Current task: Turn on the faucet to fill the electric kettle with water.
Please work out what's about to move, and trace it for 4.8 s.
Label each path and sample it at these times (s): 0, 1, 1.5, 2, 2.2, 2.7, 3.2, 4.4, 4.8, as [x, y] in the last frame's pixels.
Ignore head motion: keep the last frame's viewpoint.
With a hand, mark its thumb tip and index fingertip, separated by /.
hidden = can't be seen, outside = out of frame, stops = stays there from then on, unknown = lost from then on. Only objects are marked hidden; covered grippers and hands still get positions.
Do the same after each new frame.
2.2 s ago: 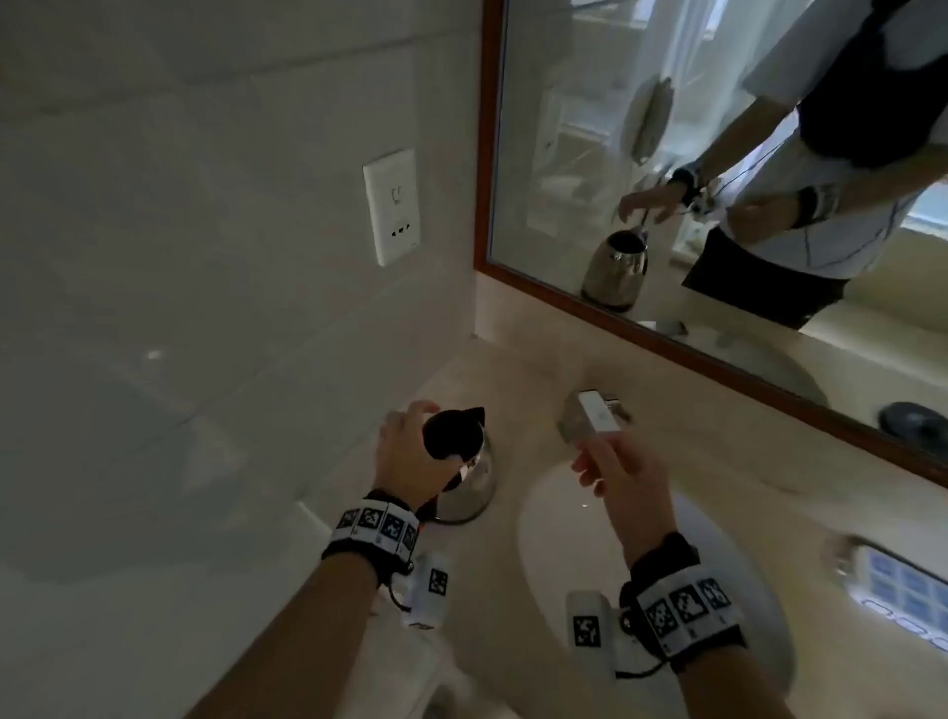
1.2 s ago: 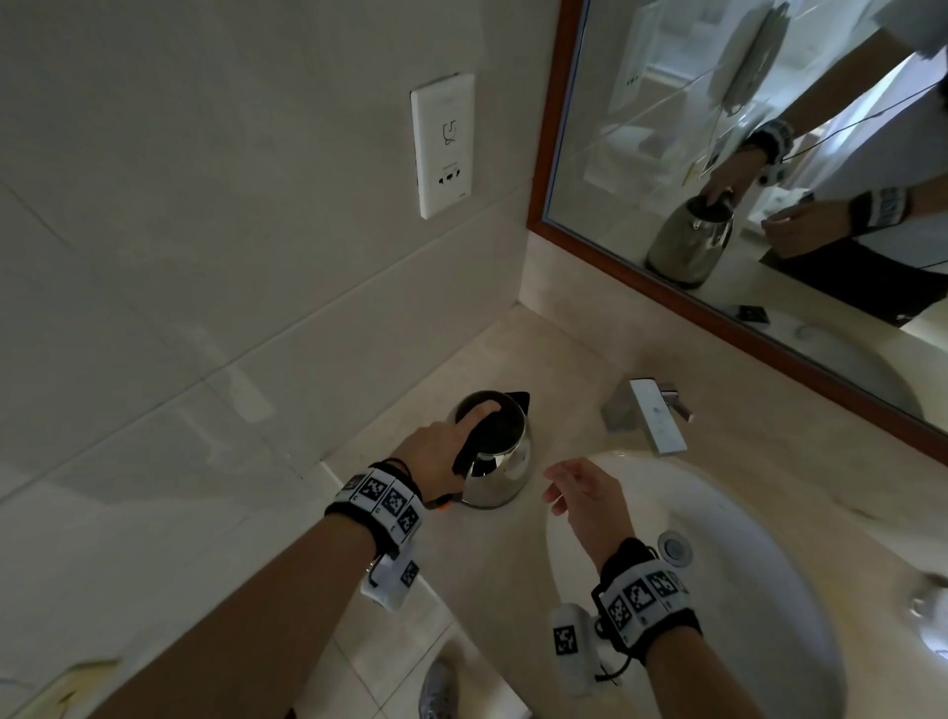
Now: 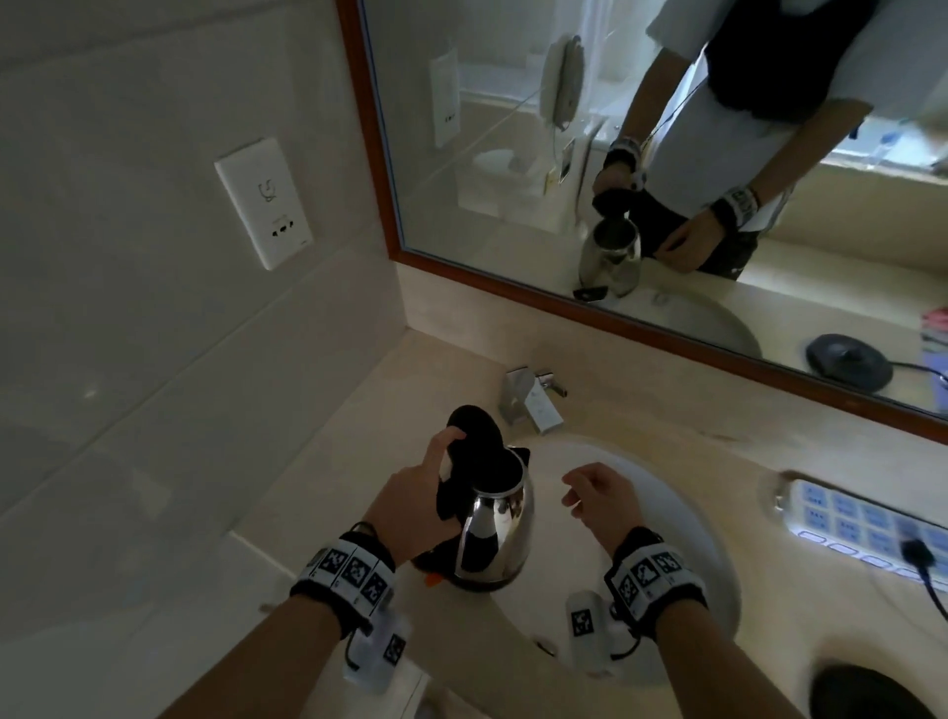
steel electric kettle with black lid and handle: [486, 514] [568, 495] [568, 480] [557, 472] [560, 476] [557, 473] [550, 472] [559, 481] [562, 478]
left hand: [459, 508]/[457, 430] [536, 495]/[502, 431] [543, 485]/[512, 420] [535, 477]/[507, 413] [541, 479]/[514, 414] [538, 479]/[513, 415] [533, 480]/[508, 415] [541, 487]/[514, 423] [541, 484]/[510, 422]
right hand: [572, 478]/[569, 488] [569, 397]/[577, 400] [565, 391]/[572, 394] [572, 386]/[575, 388] [570, 385]/[576, 389] [572, 385]/[574, 384] [574, 397]/[575, 383] [577, 411]/[574, 383] [579, 409]/[574, 382]

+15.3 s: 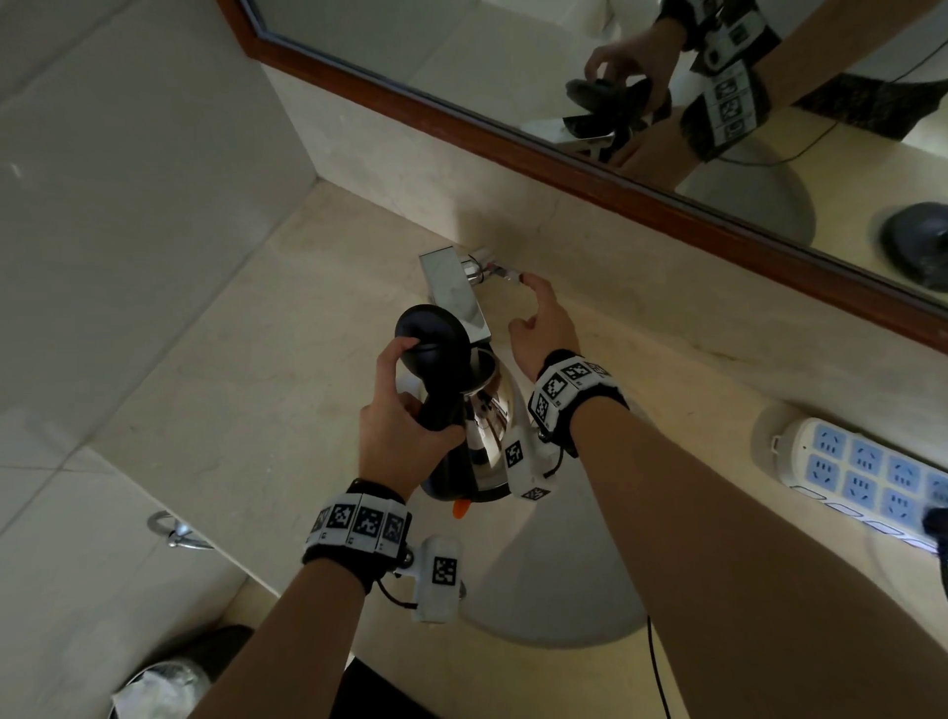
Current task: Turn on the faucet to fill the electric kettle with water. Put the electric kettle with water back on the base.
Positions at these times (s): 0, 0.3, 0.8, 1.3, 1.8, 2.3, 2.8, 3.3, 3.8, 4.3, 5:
steel electric kettle with black lid and handle: [465, 420] [466, 420] [466, 429] [441, 465] [542, 494] [872, 691] outside outside outside outside outside
left hand: [457, 425]/[415, 344] [460, 427]/[417, 344] [454, 438]/[410, 347] [425, 483]/[385, 421] [518, 544]/[473, 464] outside/[850, 654] outside outside outside outside [760, 651]/[750, 654]
right hand: [522, 320]/[522, 273] [523, 317]/[521, 277] [521, 313]/[516, 297] [479, 358]/[491, 371] [601, 404]/[599, 393] outside outside outside outside outside outside

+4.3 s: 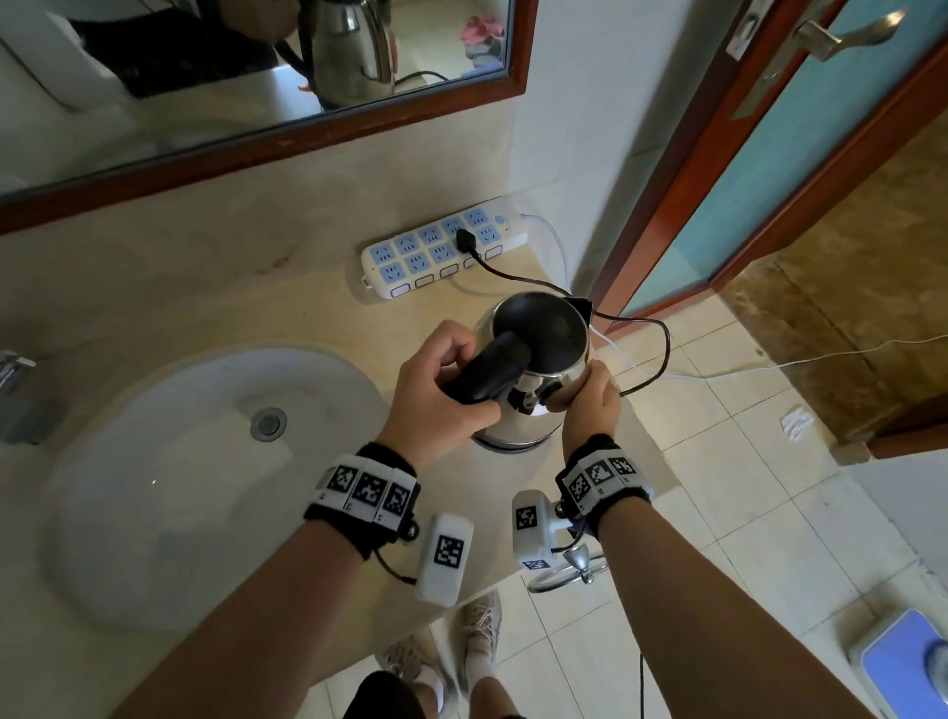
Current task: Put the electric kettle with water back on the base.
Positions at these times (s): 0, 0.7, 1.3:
left hand: [489, 409]/[467, 370] [401, 394]/[403, 401] [469, 452]/[454, 443]
right hand: [595, 365]/[566, 382] [590, 384]/[558, 391] [592, 386]/[578, 387]

